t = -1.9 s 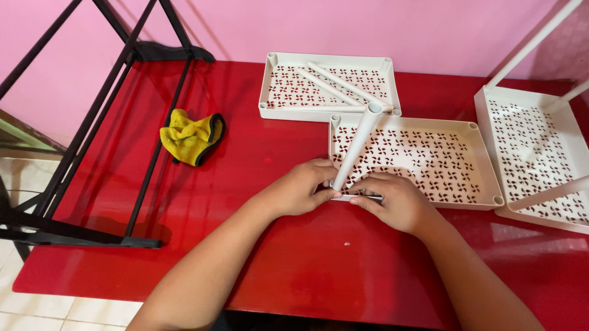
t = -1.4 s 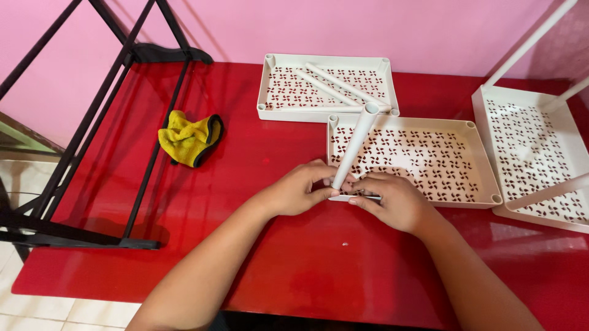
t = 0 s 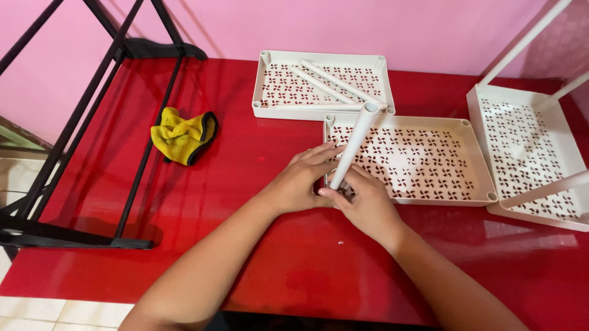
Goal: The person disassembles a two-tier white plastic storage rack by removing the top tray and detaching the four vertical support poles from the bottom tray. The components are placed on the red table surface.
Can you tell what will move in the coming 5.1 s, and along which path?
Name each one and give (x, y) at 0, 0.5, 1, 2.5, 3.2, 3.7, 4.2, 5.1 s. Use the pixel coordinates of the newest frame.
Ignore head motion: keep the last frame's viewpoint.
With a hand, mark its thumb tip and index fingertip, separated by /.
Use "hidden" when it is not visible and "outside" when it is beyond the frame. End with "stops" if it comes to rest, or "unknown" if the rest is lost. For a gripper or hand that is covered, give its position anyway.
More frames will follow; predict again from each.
white plastic pole: (352, 147) (360, 146) (359, 146) (360, 146) (364, 146) (366, 144) (402, 124) (357, 120)
white perforated tray: (408, 160) (408, 160) (408, 160) (408, 160) (408, 160) (408, 160) (408, 160) (354, 165)
left hand: (333, 203)/(345, 162) (334, 201)/(344, 154) (336, 204)/(346, 160) (338, 205)/(344, 157) (340, 204)/(345, 157) (339, 203)/(344, 158) (343, 206)/(345, 161) (310, 148)/(300, 162)
right hand: (322, 192)/(330, 176) (323, 191)/(333, 179) (327, 193)/(330, 176) (329, 198)/(332, 179) (334, 194)/(334, 182) (333, 194)/(334, 184) (353, 179)/(353, 167) (400, 144)/(403, 133)

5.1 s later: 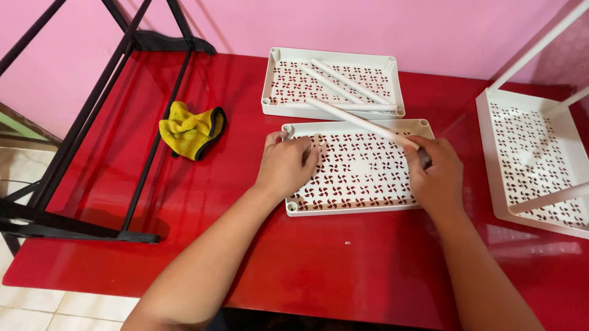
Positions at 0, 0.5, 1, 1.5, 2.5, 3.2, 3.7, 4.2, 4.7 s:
white plastic pole: (364, 123) (372, 119) (341, 93) stops
white perforated tray: (361, 167) (361, 168) (364, 169) (365, 171) (425, 185) (495, 142) stops
white tray with four upright poles: (536, 160) (536, 160) (536, 160) (536, 160) (536, 160) (536, 160) (552, 150) (582, 160) (413, 133)
left hand: (318, 150)/(307, 163) (320, 151)/(309, 163) (320, 150)/(310, 162) (315, 152)/(310, 149) (342, 171)/(336, 156) (362, 186)/(362, 179) (360, 188)/(362, 181) (359, 184)/(361, 179) (320, 134)/(305, 94)
right hand: (407, 148)/(410, 138) (412, 147)/(419, 136) (402, 113)/(415, 87) (431, 149)/(437, 127) (372, 254)/(364, 213) (508, 179)/(510, 176) (549, 168)/(556, 171) outside (560, 174)/(523, 183)

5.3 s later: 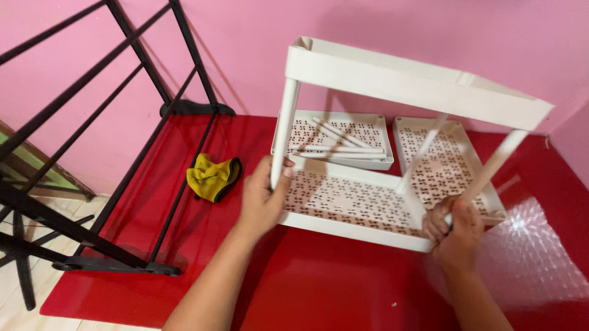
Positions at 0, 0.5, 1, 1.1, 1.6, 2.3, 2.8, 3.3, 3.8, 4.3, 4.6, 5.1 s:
white perforated rack tray: (410, 83) (396, 95) (390, 102) (388, 101) (378, 107) (378, 111) (383, 107) (385, 104) (382, 102) (376, 106) stops
left hand: (289, 170)/(290, 165) (287, 171)/(295, 170) (279, 166)/(290, 165) (277, 165)/(289, 163) (275, 164)/(281, 157) (274, 166)/(263, 146) (271, 163)/(249, 135) (269, 164)/(246, 138) (270, 164)/(247, 138) (277, 160)/(258, 136) (267, 154)/(272, 144) (265, 159)/(277, 155)
right hand: (460, 200)/(444, 214) (471, 196)/(443, 208) (462, 193)/(437, 204) (461, 196)/(435, 207) (459, 201)/(432, 208) (457, 192)/(449, 180) (478, 166)/(492, 159) (481, 165)/(492, 162) (478, 158)/(476, 165) (477, 167)/(513, 157) (474, 168)/(514, 157) (472, 170)/(512, 158)

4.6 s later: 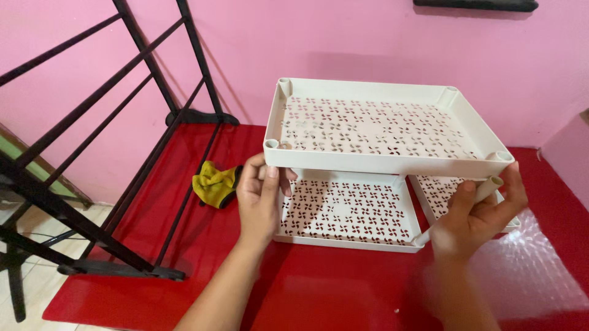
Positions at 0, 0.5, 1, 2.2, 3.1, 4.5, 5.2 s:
white tray with four upright poles: (346, 209) (343, 213) (341, 213) (342, 216) (345, 217) (338, 240) (342, 243)
white perforated rack tray: (377, 128) (375, 132) (372, 133) (374, 133) (377, 135) (377, 159) (381, 160)
left hand: (273, 168)/(277, 158) (271, 173)/(282, 169) (269, 174)/(280, 172) (275, 178)/(282, 191) (265, 188)/(266, 160) (266, 160)/(273, 148) (267, 166)/(278, 157)
right hand: (473, 184)/(511, 174) (471, 186)/(509, 175) (466, 185)/(507, 175) (464, 182)/(515, 166) (474, 184)/(517, 166) (322, 264)/(334, 229) (341, 267)/(347, 230)

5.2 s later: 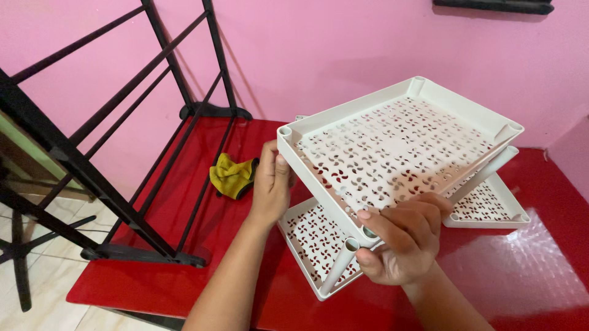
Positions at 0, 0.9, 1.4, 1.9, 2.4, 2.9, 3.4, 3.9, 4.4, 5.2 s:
white perforated tray: (479, 198) (479, 198) (479, 198) (479, 198) (479, 198) (538, 191) (554, 186) stops
white tray with four upright poles: (352, 235) (352, 241) (351, 239) (349, 231) (355, 200) (355, 200) (360, 215) (363, 220) stops
white perforated rack tray: (396, 153) (397, 154) (397, 154) (390, 148) (389, 120) (388, 120) (390, 136) (393, 140) (394, 143) (387, 144)
left hand: (282, 156)/(292, 148) (274, 159)/(286, 160) (275, 157)/(292, 166) (270, 144)/(281, 134) (276, 106)/(283, 93) (349, 170)/(348, 124) (342, 167)/(364, 145) (360, 172)/(395, 150) (364, 168)/(395, 152) (344, 173)/(384, 140)
right hand: (358, 253)/(364, 218) (368, 257)/(363, 214) (368, 243)/(373, 214) (413, 201)/(401, 175) (546, 131)/(532, 123) (475, 130)/(461, 123) (488, 132)/(467, 125) (484, 137)/(463, 128) (472, 145)/(449, 138) (495, 152)/(460, 139)

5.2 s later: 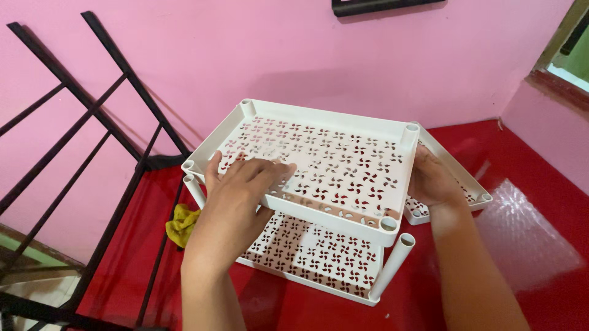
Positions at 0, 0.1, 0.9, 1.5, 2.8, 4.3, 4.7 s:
white perforated rack tray: (310, 165) (310, 165) (315, 162) (302, 141) (374, 87) (428, 144) (426, 149)
left hand: (262, 210)/(289, 169) (261, 209)/(290, 171) (269, 203)/(299, 174) (258, 174)/(283, 145) (303, 179)/(286, 124) (309, 193)/(309, 150) (307, 193)/(309, 151)
right hand: (417, 148)/(387, 142) (416, 148)/(388, 140) (411, 136)/(390, 122) (434, 129)/(430, 91) (505, 113)/(477, 113) (507, 147)/(508, 142) (501, 148)/(501, 143)

